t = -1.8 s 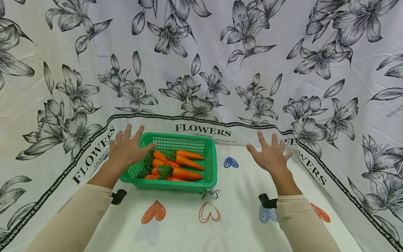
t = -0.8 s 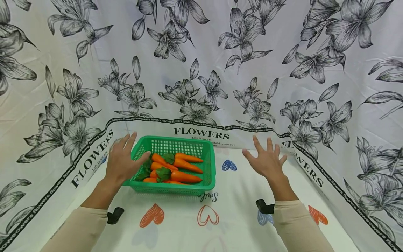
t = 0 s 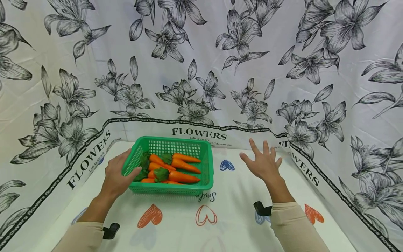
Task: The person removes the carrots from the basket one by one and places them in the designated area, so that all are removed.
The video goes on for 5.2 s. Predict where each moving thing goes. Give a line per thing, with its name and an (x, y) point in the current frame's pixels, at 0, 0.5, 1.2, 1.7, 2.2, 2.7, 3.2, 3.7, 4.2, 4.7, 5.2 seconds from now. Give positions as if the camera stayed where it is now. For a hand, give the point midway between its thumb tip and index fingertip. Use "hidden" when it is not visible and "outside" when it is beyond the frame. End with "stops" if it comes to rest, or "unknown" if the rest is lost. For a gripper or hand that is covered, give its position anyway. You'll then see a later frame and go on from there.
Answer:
left hand: (129, 159) (126, 167) (125, 171) stops

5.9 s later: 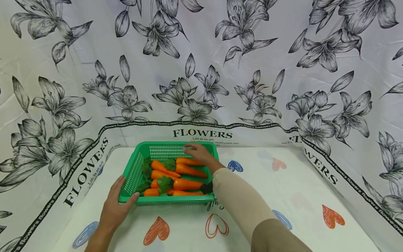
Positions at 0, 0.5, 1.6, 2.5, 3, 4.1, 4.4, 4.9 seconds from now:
orange carrot with green leaves: (188, 162) (186, 161) (187, 164) (183, 157) (182, 151) (187, 138) (194, 136) (203, 136)
right hand: (179, 148) (177, 156) (182, 164) (176, 154) (176, 147) (185, 134) (191, 132) (201, 131)

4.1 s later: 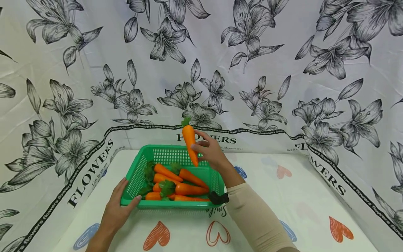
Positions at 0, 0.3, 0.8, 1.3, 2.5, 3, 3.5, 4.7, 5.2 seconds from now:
orange carrot with green leaves: (190, 143) (197, 141) (206, 141) (212, 143) (233, 144) (234, 148) (234, 153) (231, 167) (230, 169)
right hand: (188, 138) (195, 136) (205, 136) (211, 138) (231, 139) (233, 143) (232, 150) (228, 164) (227, 166)

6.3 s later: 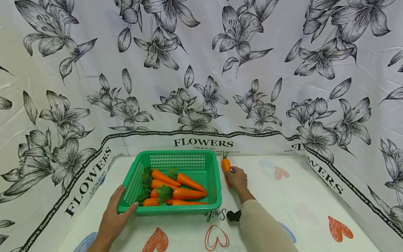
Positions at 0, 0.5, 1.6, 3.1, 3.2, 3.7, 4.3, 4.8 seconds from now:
right hand: (225, 170) (229, 168) (234, 154) (216, 148) (213, 147) (199, 147) (190, 146) (184, 149)

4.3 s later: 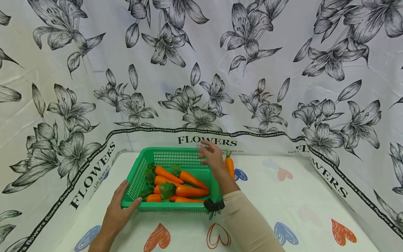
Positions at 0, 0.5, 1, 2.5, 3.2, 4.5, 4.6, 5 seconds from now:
orange carrot with green leaves: (194, 181) (194, 181) (194, 181) (194, 181) (195, 181) (188, 172) (187, 171) (188, 165)
right hand: (194, 144) (188, 146) (184, 153) (181, 177) (183, 179) unknown

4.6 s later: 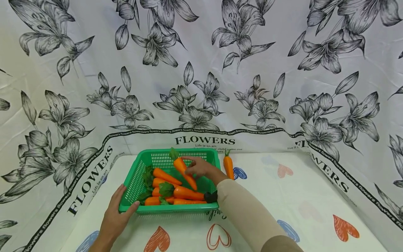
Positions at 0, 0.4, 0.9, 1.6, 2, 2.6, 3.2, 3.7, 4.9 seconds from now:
orange carrot with green leaves: (184, 172) (184, 166) (184, 161) (198, 146) (208, 141) (216, 142) (227, 140) (238, 137) (253, 145)
right hand: (178, 165) (178, 159) (179, 153) (194, 136) (206, 131) (215, 132) (226, 129) (237, 126) (252, 137)

